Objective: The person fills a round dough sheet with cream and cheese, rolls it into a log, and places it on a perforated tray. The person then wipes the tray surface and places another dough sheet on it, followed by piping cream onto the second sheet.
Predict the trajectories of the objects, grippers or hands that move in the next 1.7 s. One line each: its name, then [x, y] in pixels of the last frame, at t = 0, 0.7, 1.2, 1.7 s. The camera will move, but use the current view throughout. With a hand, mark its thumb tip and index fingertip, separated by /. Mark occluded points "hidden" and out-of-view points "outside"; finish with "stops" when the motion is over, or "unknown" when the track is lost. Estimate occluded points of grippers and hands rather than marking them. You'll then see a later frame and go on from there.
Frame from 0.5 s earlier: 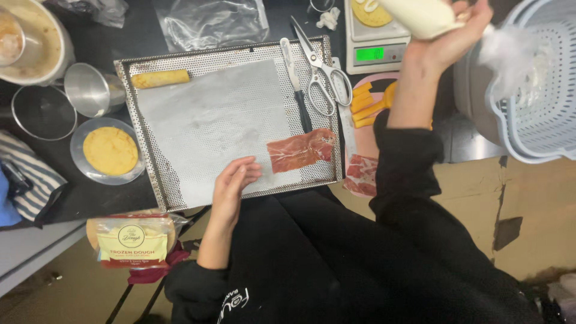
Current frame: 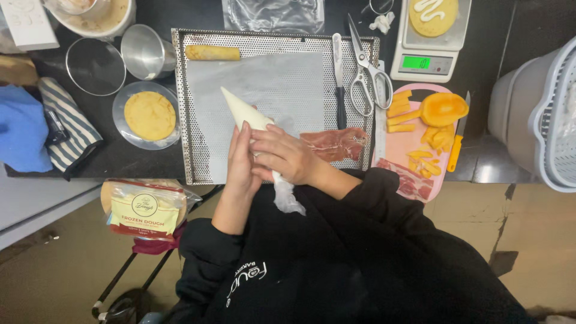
white piping bag of cream: [256, 131] [113, 99] [117, 75] [114, 73]
round dough sheet with piped cream: [433, 13] [433, 13] [433, 13] [425, 29]
left hand: [245, 127]/[256, 114] [133, 102]/[108, 84] [127, 84]/[119, 59] [115, 86]/[109, 56]
right hand: [260, 165]/[262, 154] [343, 98]/[346, 84] [466, 5]/[464, 6] [426, 23]/[425, 21]

